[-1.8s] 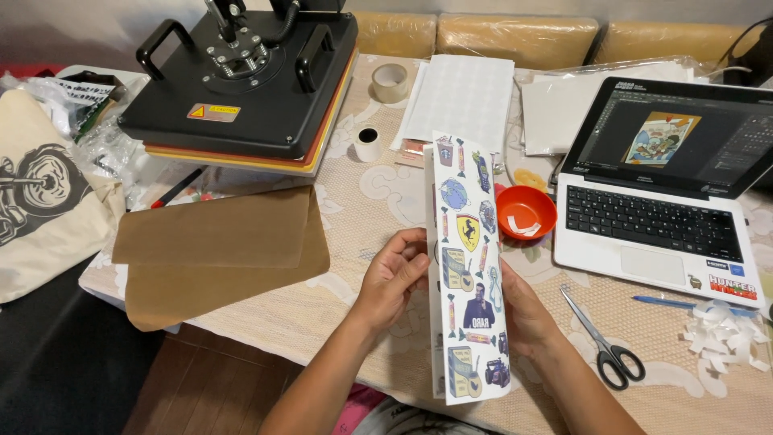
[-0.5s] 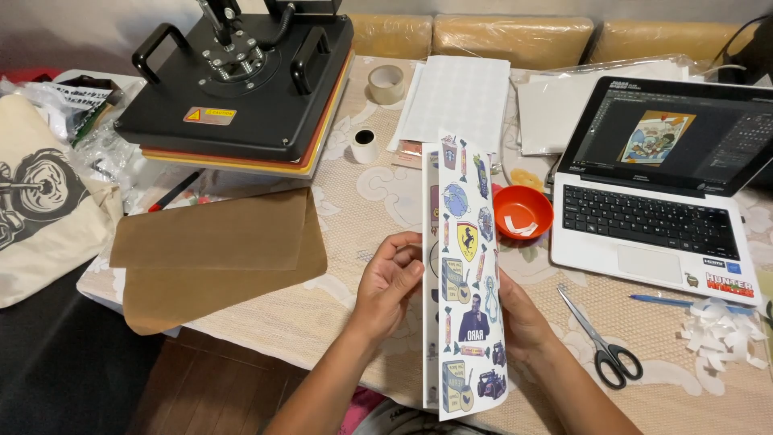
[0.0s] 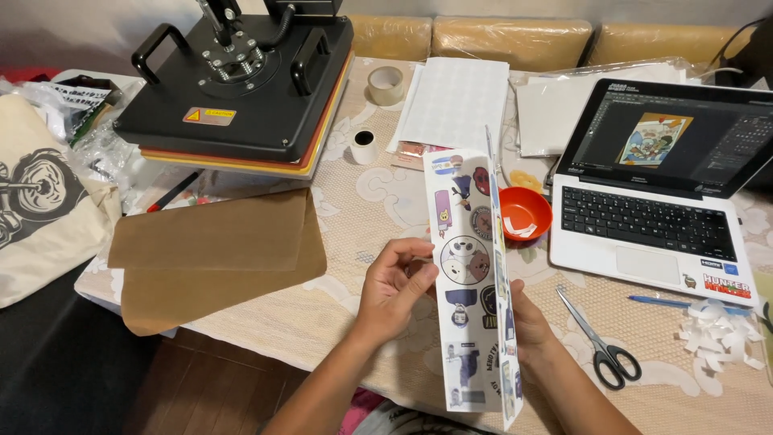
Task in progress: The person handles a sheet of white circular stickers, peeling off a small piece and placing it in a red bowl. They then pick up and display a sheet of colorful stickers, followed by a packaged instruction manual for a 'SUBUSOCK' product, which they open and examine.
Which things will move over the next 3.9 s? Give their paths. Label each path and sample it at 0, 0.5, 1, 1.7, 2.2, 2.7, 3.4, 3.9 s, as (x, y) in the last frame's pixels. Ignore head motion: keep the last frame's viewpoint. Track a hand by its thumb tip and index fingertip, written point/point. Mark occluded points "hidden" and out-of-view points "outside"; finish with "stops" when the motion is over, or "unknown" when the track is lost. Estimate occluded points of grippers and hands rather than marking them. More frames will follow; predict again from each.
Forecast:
sticker sheet with Ferrari logos and race cars: (505, 280) (447, 268) (434, 268) (434, 297) (430, 309) stops
sticker sheet with hearts and round faces: (464, 275) (384, 284) (347, 259) (212, 276) (210, 261) (211, 251) stops
white sheet of blank circular stickers: (457, 104) (457, 104) (457, 104) (457, 104) (457, 104) (457, 104) (461, 93) (460, 88)
left hand: (431, 269)/(429, 249) (388, 245)/(410, 238) (343, 247)/(354, 232) (166, 277)/(165, 273) (178, 261)/(165, 264) (348, 222)/(333, 196) (453, 144)/(452, 118) (453, 145)/(454, 133)
right hand: (515, 283)/(457, 277) (485, 276)/(497, 239) (489, 275)/(506, 243) (480, 286)/(472, 273) (480, 310)/(472, 291) (507, 266)/(505, 250) (498, 124)/(515, 121) (498, 116)/(517, 117)

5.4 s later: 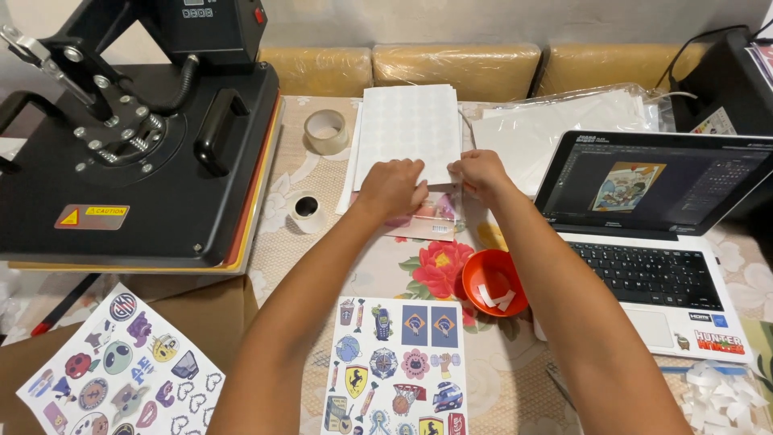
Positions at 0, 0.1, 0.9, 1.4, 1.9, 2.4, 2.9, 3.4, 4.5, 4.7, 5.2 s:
white sheet of blank circular stickers: (409, 134) (410, 134) (451, 133) (462, 93) (492, 73) (526, 129) (536, 136) stops
Sublistick pack with pink cup cover: (423, 215) (423, 215) (423, 215) (423, 215) (423, 215) (423, 215) (423, 215) (423, 215) (409, 162) stops
left hand: (425, 184)/(416, 172) (416, 164)/(402, 158) (415, 150)/(416, 174) (418, 101)/(437, 104) (438, 78)/(410, 84) (496, 111)/(488, 105) (498, 128)/(480, 129) (405, 242)/(410, 213) (405, 204)/(405, 202) (404, 205)/(405, 203) (375, 227)/(385, 202)
right hand: (455, 166)/(455, 163) (453, 161)/(457, 156) (483, 134)/(474, 112) (530, 78)/(508, 65) (575, 64)/(580, 57) (616, 105)/(626, 96) (613, 181)/(616, 157) (525, 323)/(514, 303) (425, 222)/(419, 196) (411, 219)/(411, 190) (401, 226)/(396, 191)

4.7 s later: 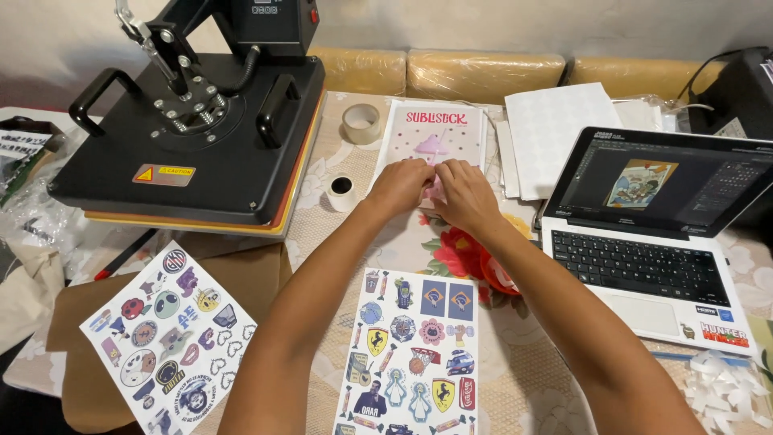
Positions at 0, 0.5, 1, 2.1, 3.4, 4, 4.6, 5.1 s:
left hand: (429, 187)/(430, 185) (399, 208)/(410, 186) (398, 195)/(401, 190) (394, 190)/(399, 184) (392, 206)/(393, 195) (415, 216)/(411, 190) (449, 209)/(445, 183) (443, 174)/(442, 170)
right hand: (434, 202)/(436, 176) (423, 209)/(422, 175) (417, 205)/(408, 178) (410, 204)/(408, 163) (477, 181)/(491, 176) (485, 197)/(486, 191) (478, 175)/(480, 174) (480, 175)/(482, 170)

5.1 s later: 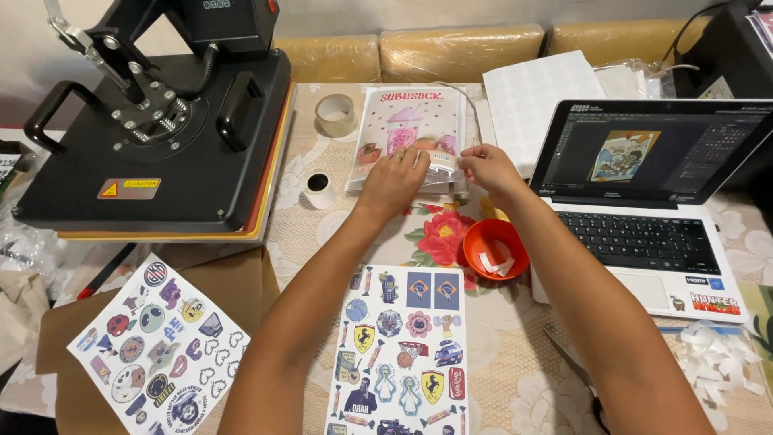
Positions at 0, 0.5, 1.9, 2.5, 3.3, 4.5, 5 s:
Sublistick pack with pink cup cover: (408, 133) (409, 125) (411, 122) (412, 130) (410, 114) (407, 69) (413, 71)
Sublistick pack with instruction sheet showing: hidden hidden hidden hidden (429, 167) (416, 142) (419, 143)
left hand: (421, 164)/(420, 161) (413, 149)/(417, 144) (421, 141)/(425, 136) (426, 166)/(428, 163) (406, 140)/(411, 131) (384, 89)/(387, 89) (384, 89)/(386, 87)
right hand: (460, 163)/(462, 157) (452, 172)/(464, 164) (455, 169)/(460, 176) (460, 170)/(453, 164) (447, 174)/(453, 159) (450, 171)/(452, 160) (458, 166)/(464, 149)

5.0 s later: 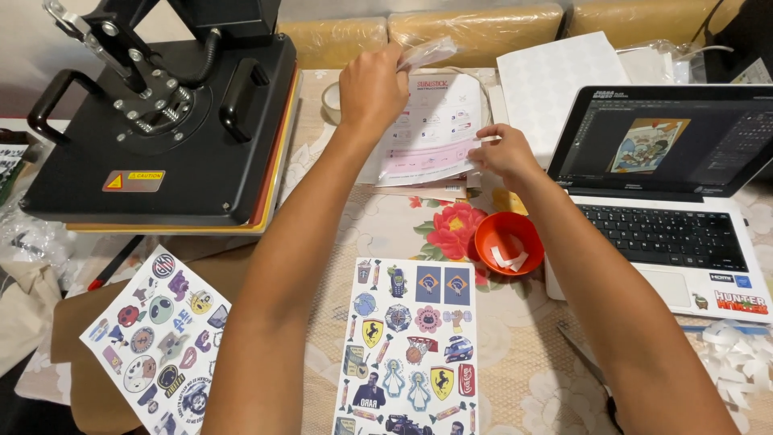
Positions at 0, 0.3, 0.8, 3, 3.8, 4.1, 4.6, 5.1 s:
Sublistick pack with pink cup cover: (425, 53) (427, 55) (427, 54) hidden (423, 174) stops
Sublistick pack with instruction sheet showing: (430, 130) (428, 130) (424, 125) (527, 103) (377, 364) (359, 341) (377, 322) (385, 318)
left hand: (393, 73)/(395, 71) (395, 74)/(399, 71) (401, 68)/(399, 67) (457, 229)/(441, 188) (214, 359)/(289, 285) (268, 357)/(286, 305) (292, 367)/(303, 289) (320, 334)/(335, 288)
right hand: (470, 155)/(477, 137) (466, 180)/(461, 148) (464, 162)/(444, 150) outside (540, 416)/(519, 405) (513, 405)/(505, 360) (508, 378)/(516, 335) (528, 367)/(529, 363)

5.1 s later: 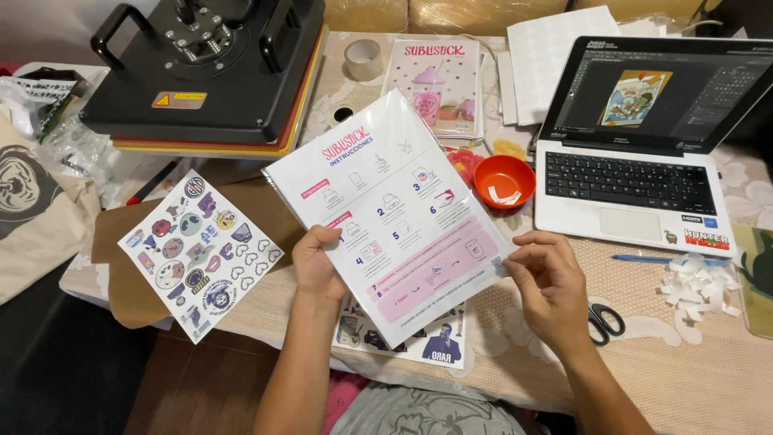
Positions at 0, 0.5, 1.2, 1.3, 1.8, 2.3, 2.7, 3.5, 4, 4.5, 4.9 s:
Sublistick pack with instruction sheet showing: (391, 217) (422, 232) (415, 209) (415, 208) (409, 200) (403, 198) (400, 194) (393, 180) (390, 167) (408, 187) (406, 221)
left hand: (334, 229)/(349, 200) (354, 239)/(372, 201) (375, 236)/(379, 203) (375, 236)/(378, 207) (376, 236)/(374, 203) (368, 231)/(366, 198) (369, 226)/(368, 198) (365, 221)/(358, 194) (380, 236)/(372, 199) (364, 280)/(359, 220) (327, 267)/(326, 238)
right hand: (509, 261)/(511, 258) (546, 251)/(547, 267) (538, 271)/(523, 263) (544, 268)/(529, 266) (489, 281)/(500, 260) (490, 273)/(483, 278) (468, 308)/(474, 285) (466, 307)/(467, 275) (489, 263)/(495, 229) (500, 248)/(519, 214) (501, 229)/(514, 183)

